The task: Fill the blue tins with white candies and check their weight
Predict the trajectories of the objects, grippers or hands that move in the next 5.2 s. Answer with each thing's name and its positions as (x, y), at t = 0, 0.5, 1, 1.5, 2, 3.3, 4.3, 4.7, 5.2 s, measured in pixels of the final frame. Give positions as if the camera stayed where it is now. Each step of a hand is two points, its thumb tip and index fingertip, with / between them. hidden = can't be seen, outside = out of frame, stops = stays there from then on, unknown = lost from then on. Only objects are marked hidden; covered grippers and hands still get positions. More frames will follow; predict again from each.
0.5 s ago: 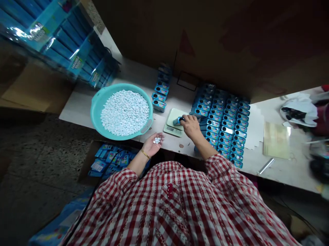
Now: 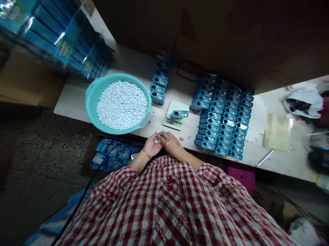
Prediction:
handful of white candies: (157, 140) (158, 140) (168, 120) hidden hidden hidden hidden hidden hidden
handful of white candies: hidden hidden hidden hidden hidden (146, 114) (165, 117) (159, 120) (155, 135)
left hand: (157, 133)/(164, 131) (159, 133)/(162, 133) (168, 119)/(169, 116) (173, 115)/(178, 113) (144, 109)/(143, 103) (146, 110)/(153, 108) (163, 112)/(168, 109) (157, 114)/(161, 111) (157, 128)/(163, 125)
right hand: (160, 143)/(156, 138) (163, 140)/(158, 138) (175, 115)/(173, 114) (190, 119)/(186, 119) (181, 115)/(178, 116) (147, 118)/(143, 117) (173, 115)/(170, 114) (178, 114)/(174, 113) (159, 136)/(156, 132)

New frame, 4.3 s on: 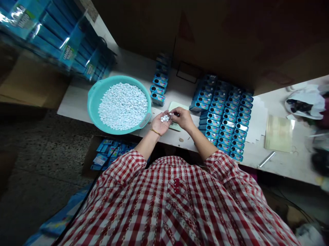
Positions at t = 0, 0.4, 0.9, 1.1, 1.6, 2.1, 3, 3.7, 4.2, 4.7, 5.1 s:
handful of white candies: (165, 118) (159, 121) (154, 136) (154, 136) (164, 126) (163, 124) (158, 140) (162, 126) (160, 140) (159, 138) (150, 137)
left hand: (163, 113)/(167, 110) (157, 115)/(161, 112) (157, 129)/(163, 126) (155, 131)/(161, 127) (164, 121)/(169, 117) (162, 118)/(166, 115) (160, 134)/(164, 132) (162, 120)/(166, 117) (161, 134)/(167, 132) (160, 133)/(166, 131) (150, 131)/(153, 131)
right hand: (172, 116)/(169, 114) (177, 115)/(173, 113) (158, 137)/(156, 133) (158, 136)/(155, 134) (170, 124)/(166, 123) (177, 116)/(173, 113) (162, 143)/(159, 140) (176, 115)/(173, 116) (164, 142)/(160, 140) (176, 116)/(174, 114) (187, 120)/(189, 112)

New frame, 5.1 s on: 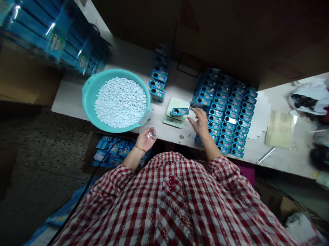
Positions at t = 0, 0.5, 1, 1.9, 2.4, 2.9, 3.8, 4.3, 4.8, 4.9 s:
blue candy tin: (180, 111) (179, 109) (176, 65) (176, 68) stops
blue candy tin: (202, 102) (202, 102) (194, 106) (179, 113) stops
handful of white candies: (150, 135) (148, 131) (148, 133) (149, 127) hidden hidden hidden hidden hidden hidden
handful of white candies: hidden hidden hidden hidden hidden hidden hidden (113, 113) (150, 122) (151, 124)
left hand: (150, 128)/(153, 129) (149, 124)/(151, 125) (147, 128)/(149, 127) (148, 123)/(149, 123) (155, 129)/(161, 130) (162, 120)/(169, 119) (142, 108)/(141, 105) (104, 107)/(107, 106) (151, 118)/(156, 116) (152, 119)/(157, 116)
right hand: (188, 117)/(190, 109) (181, 111)/(180, 105) (182, 69)/(179, 62) (184, 115)/(180, 114) (160, 140)/(156, 138) (171, 123)/(168, 123) (186, 124)/(182, 123) (165, 138)/(161, 138) (151, 126)/(148, 122) (153, 127)/(150, 124)

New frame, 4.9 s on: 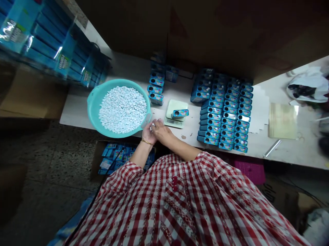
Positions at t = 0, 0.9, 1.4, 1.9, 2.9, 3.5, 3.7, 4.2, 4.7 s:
blue candy tin: (180, 113) (180, 113) (180, 113) (180, 113) (172, 80) stops
blue candy tin: (201, 96) (201, 96) (201, 96) (201, 96) (200, 96) (179, 114) stops
handful of white candies: (152, 126) (160, 123) (154, 131) (155, 133) (160, 130) (160, 135) (160, 138) (165, 136) (164, 134)
left hand: (153, 122)/(158, 119) (158, 118)/(161, 116) (153, 126)/(156, 124) (154, 128)/(157, 125) (159, 126)/(163, 124) (160, 130)/(164, 126) (161, 131)/(166, 127) (166, 131)/(170, 127) (164, 128)/(169, 125)
right hand: (154, 129)/(152, 127) (177, 113)/(173, 114) (193, 113)/(193, 108) (183, 119)/(184, 108) (200, 100)/(198, 100) (169, 129)/(165, 124) (165, 139)/(160, 135) (170, 136)/(167, 134) (178, 113)/(174, 113)

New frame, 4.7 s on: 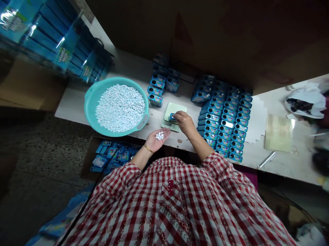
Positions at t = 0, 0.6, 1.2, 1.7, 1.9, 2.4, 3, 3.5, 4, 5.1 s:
blue candy tin: (177, 118) (177, 118) (177, 118) (176, 118) (177, 118) (176, 101) (170, 90) stops
blue candy tin: (202, 96) (202, 96) (202, 96) (202, 96) (202, 96) (202, 96) (201, 95) (175, 114) stops
handful of white candies: (160, 136) (155, 139) (158, 147) (156, 144) (153, 143) (151, 140) (153, 140) (157, 138) (155, 146) (156, 140)
left hand: (161, 130)/(165, 127) (155, 134)/(160, 132) (160, 140)/(162, 139) (157, 139)/(161, 137) (154, 137)/(157, 136) (151, 135)/(154, 133) (153, 135)/(156, 132) (157, 134)/(161, 132) (156, 139)/(161, 136) (158, 133)/(163, 131)
right hand: (176, 117)/(172, 116) (179, 116)/(177, 115) (163, 146)/(158, 143) (179, 122)/(179, 113) (179, 121)/(179, 111) (179, 105)/(178, 98) (201, 98)/(199, 97) (177, 117)/(173, 117) (157, 146)/(154, 145) (180, 115)/(177, 114)

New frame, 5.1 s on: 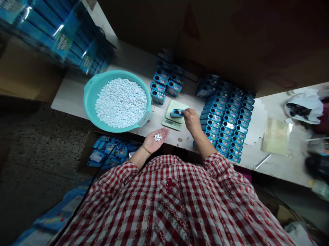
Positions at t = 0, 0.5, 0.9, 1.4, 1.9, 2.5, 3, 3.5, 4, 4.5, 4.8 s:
handful of white candies: (158, 137) (158, 140) (160, 142) (161, 132) (159, 136) (161, 141) (158, 140) (160, 141) (125, 115) (123, 116) (125, 119)
left hand: (159, 131)/(165, 129) (159, 132)/(167, 130) (161, 134)/(167, 131) (162, 125)/(168, 124) (158, 127)/(166, 124) (160, 133)/(166, 132) (156, 132)/(163, 131) (158, 135)/(162, 134) (125, 111)/(125, 109) (124, 115)/(122, 111) (125, 117)/(124, 113)
right hand: (183, 114)/(179, 112) (161, 142)/(156, 138) (163, 142)/(159, 139) (176, 115)/(172, 114) (162, 135)/(157, 132) (167, 134)/(164, 134) (180, 112)/(173, 111) (165, 135)/(160, 134) (195, 121)/(191, 120) (188, 118)/(188, 111) (189, 121)/(191, 113)

